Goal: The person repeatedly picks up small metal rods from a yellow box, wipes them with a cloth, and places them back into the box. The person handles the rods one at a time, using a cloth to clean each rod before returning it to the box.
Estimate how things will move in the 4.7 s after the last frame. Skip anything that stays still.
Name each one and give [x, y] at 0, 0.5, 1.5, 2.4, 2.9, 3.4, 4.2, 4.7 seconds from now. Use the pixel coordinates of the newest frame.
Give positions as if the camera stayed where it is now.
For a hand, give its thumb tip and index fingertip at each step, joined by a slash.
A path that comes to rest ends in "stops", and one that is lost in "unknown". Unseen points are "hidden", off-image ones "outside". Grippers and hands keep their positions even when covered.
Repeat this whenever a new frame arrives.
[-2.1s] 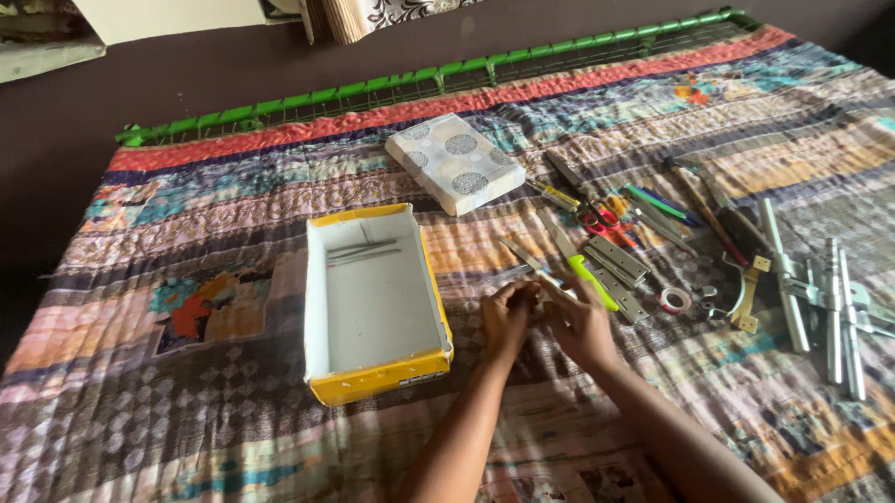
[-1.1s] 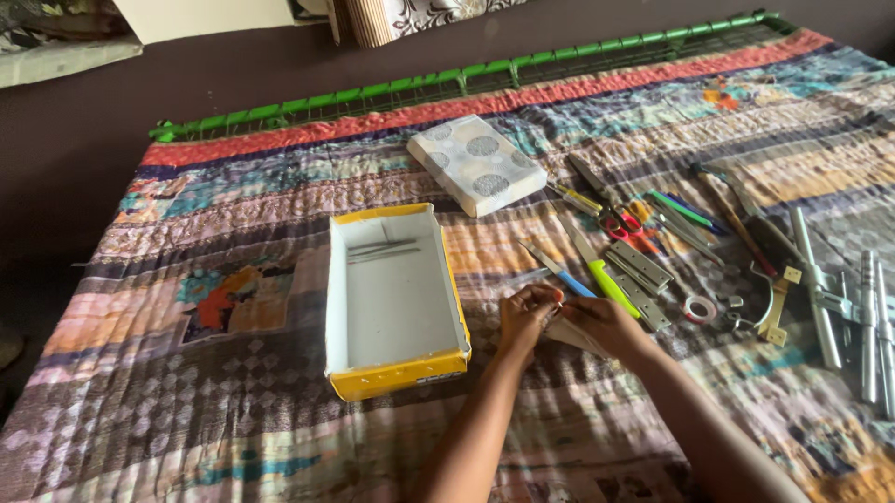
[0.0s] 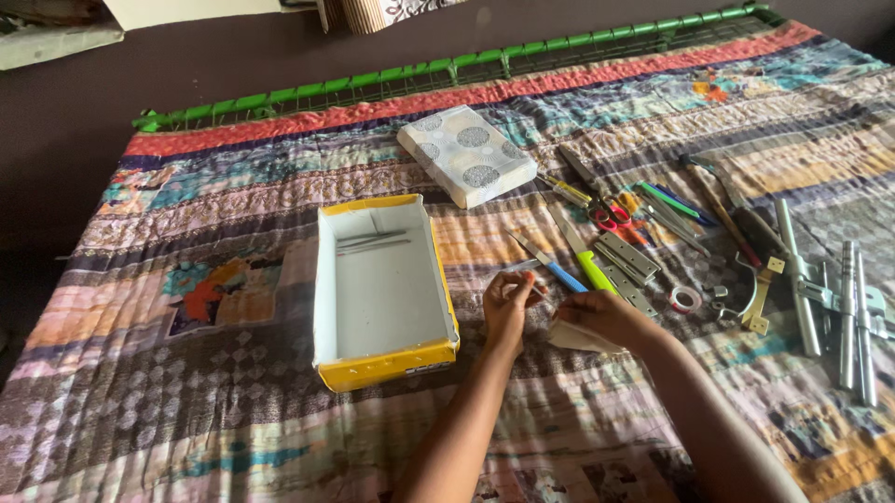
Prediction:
cream cloth: [579, 337] [566, 298] [570, 293] [584, 295] [582, 295] [572, 306] [574, 305] [553, 319]
thin metal rod: [533, 288] [544, 284] [568, 277] [574, 293] [573, 289] [581, 270] [577, 266] [530, 274]
left hand: [528, 275]/[528, 284] [552, 288]/[557, 283] [558, 293]/[565, 301] [564, 305]/[572, 303] [570, 301]/[561, 301] [555, 296]/[563, 293] [546, 280]/[548, 285] [535, 275]/[540, 276]
right hand: [564, 315]/[561, 315] [588, 277]/[578, 265] [595, 286]/[576, 269] [603, 275]/[590, 268] [602, 271]/[591, 267] [579, 284]/[569, 280] [574, 284]/[567, 279] [549, 312]/[545, 313]

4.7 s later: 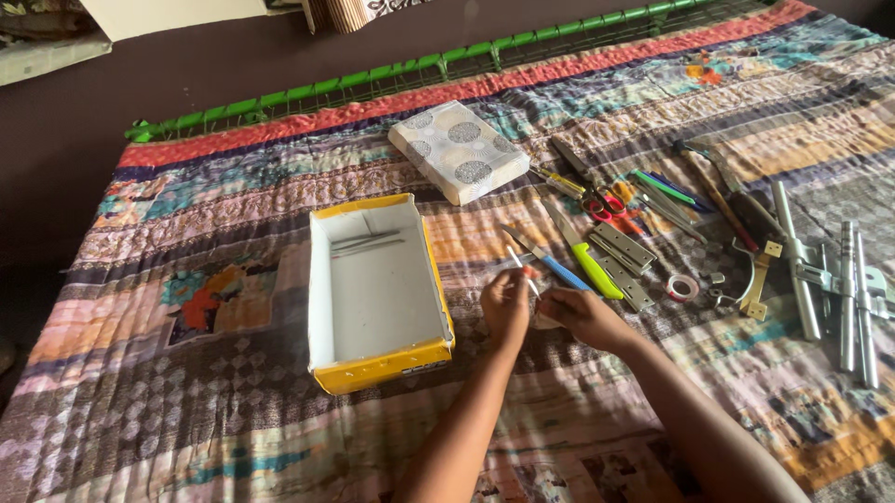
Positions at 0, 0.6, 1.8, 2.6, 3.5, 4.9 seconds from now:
cream cloth: [547, 316] [596, 278] [559, 285] [574, 311] [569, 281] [564, 329]
thin metal rod: [523, 271] [568, 278] hidden hidden hidden [547, 272]
left hand: [528, 272]/[533, 273] [554, 291]/[565, 283] [537, 285]/[545, 286] [553, 292]/[554, 285] [549, 286]/[550, 278] [550, 285]/[556, 285]
right hand: [543, 308]/[539, 310] [607, 252]/[598, 238] [564, 285]/[562, 270] [578, 274]/[564, 262] [570, 283]/[566, 270] [561, 300]/[549, 306]

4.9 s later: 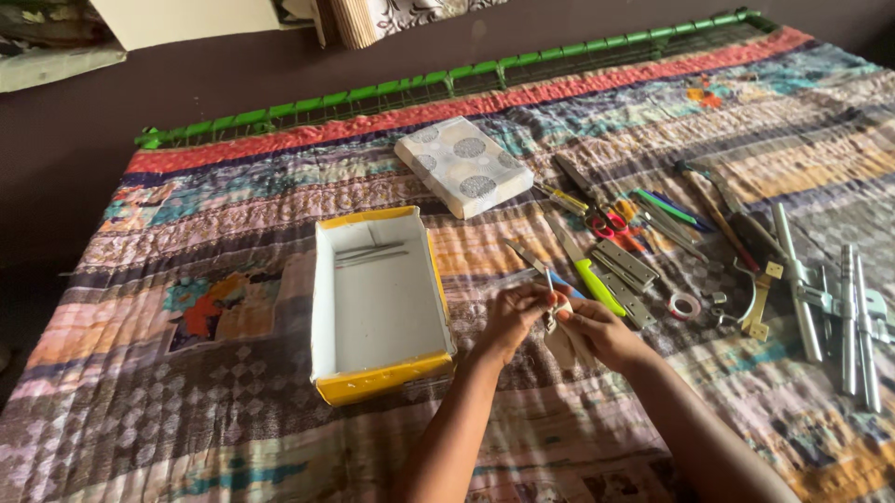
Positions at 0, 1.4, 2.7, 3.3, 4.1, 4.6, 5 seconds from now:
cream cloth: [566, 342] [561, 335] [570, 387] stops
thin metal rod: [550, 285] [526, 283] [566, 318] [584, 304] [609, 285] [617, 287] [599, 288]
clear plastic sleeve: [519, 277] [519, 277] [519, 277] [525, 275] hidden hidden [559, 302]
left hand: [552, 298]/[559, 298] [538, 285]/[533, 291] [532, 295]/[529, 276] [506, 292]/[506, 287] [533, 298]/[534, 295] [531, 320]/[547, 291] [552, 311]/[552, 304]
right hand: [564, 313]/[552, 319] [549, 318]/[548, 320] [582, 289]/[573, 307] [585, 291]/[586, 304] [591, 286]/[593, 283] [598, 285]/[607, 265] [627, 272]/[666, 244]

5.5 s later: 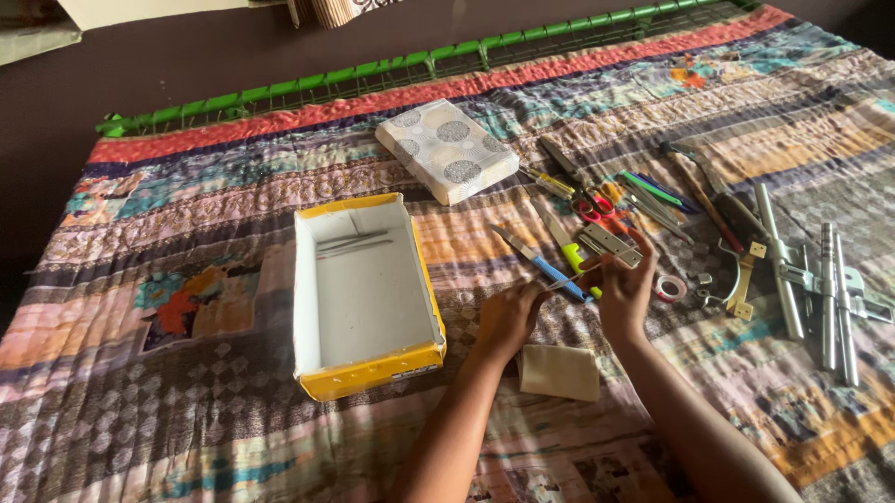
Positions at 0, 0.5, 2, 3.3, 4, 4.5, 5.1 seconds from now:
thin metal rod: [580, 274] [576, 275] [551, 283] [557, 288] [563, 287] [562, 288] hidden
left hand: [548, 293]/[544, 291] [543, 296]/[546, 291] [535, 289]/[534, 286] [542, 302]/[544, 284] [539, 298]/[544, 284] [537, 302]/[542, 284] [548, 315]/[537, 280]
right hand: [609, 258]/[630, 234] [595, 264]/[595, 254] [554, 295]/[555, 274] [569, 283]/[573, 278] [584, 276]/[585, 286] [582, 274]/[586, 267] [554, 300]/[554, 288]

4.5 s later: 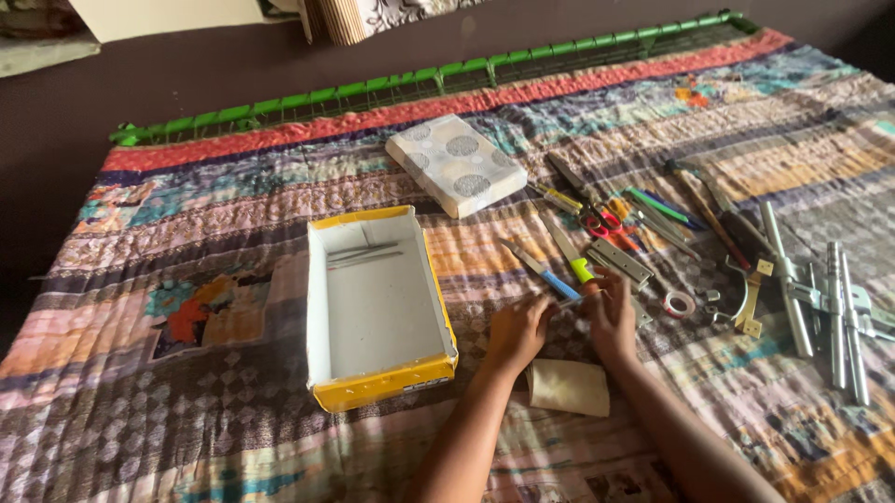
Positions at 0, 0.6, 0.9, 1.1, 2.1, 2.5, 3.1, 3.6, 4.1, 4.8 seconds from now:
thin metal rod: [571, 302] hidden hidden hidden [456, 229] [367, 253] [362, 267] [359, 266] [370, 269] [370, 269]
clear plastic sleeve: [566, 303] hidden hidden hidden [449, 226] [365, 253] [359, 267] [358, 266] [370, 269] [370, 269]
yellow cardboard box: [379, 307] [379, 307] [379, 307] [379, 307] [398, 295] [399, 296] [400, 296] [397, 294] [391, 298] [384, 311]
left hand: [545, 315]/[550, 297] [557, 329]/[546, 294] [530, 312]/[528, 284] [378, 267]/[368, 247] [324, 293]/[314, 242] [325, 285]/[316, 240] [327, 283]/[319, 239] [326, 283]/[318, 238] [322, 279]/[302, 233] [440, 287]/[446, 259]
right hand: [590, 288]/[594, 282] [561, 314]/[562, 302] [561, 318]/[561, 304] [553, 308]/[557, 302] [460, 245]/[467, 242] [389, 259]/[389, 259] [370, 266]/[373, 262] [365, 276]/[369, 267] [362, 256]/[361, 239] [563, 298]/[562, 283]

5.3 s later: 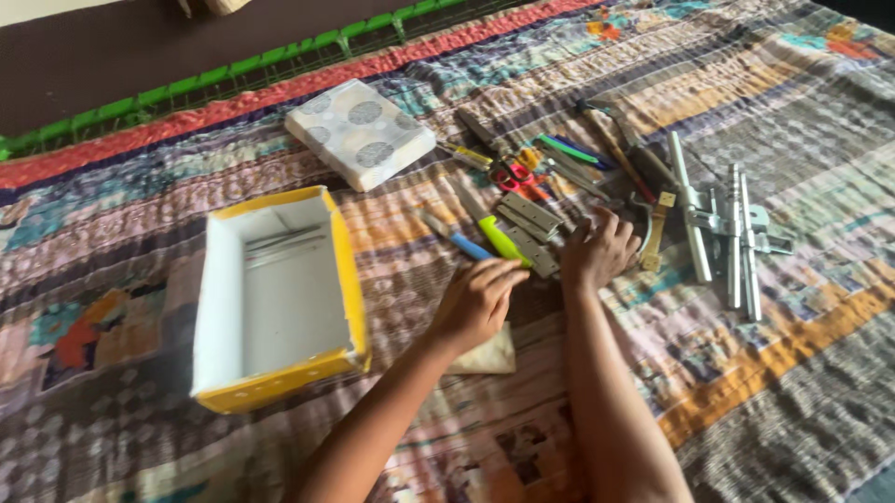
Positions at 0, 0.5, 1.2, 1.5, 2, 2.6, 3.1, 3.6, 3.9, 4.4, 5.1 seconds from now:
cream cloth: [485, 354] [485, 354] [485, 354] [485, 354] [485, 354] [485, 354] [485, 354] [485, 354] [485, 354] [463, 358] [458, 259]
clear plastic sleeve: [571, 165] [567, 168] [562, 172] [559, 174] [480, 202] [450, 249] [439, 241] [411, 228] [411, 235] [412, 231] [415, 240]
thin metal rod: hidden hidden hidden hidden hidden hidden [552, 191] [473, 231] [472, 243] [400, 204] hidden
left hand: [510, 289]/[523, 274] [568, 187]/[584, 165] [584, 204]/[582, 197] [576, 183]/[583, 182] [483, 216]/[487, 206] [447, 259]/[441, 237] [442, 262]/[430, 232] [420, 252]/[418, 241] [457, 259]/[456, 255] [404, 246]/[405, 240] [444, 260]/[450, 248]
right hand: [584, 223]/[595, 211] [602, 221]/[616, 207] [604, 222]/[621, 209] [603, 224]/[622, 210] [600, 225]/[617, 209] [545, 220]/[544, 215] [563, 203]/[564, 201] [475, 238]/[477, 220] [485, 226]/[494, 208] [446, 368]/[450, 325] [467, 248]/[458, 242]

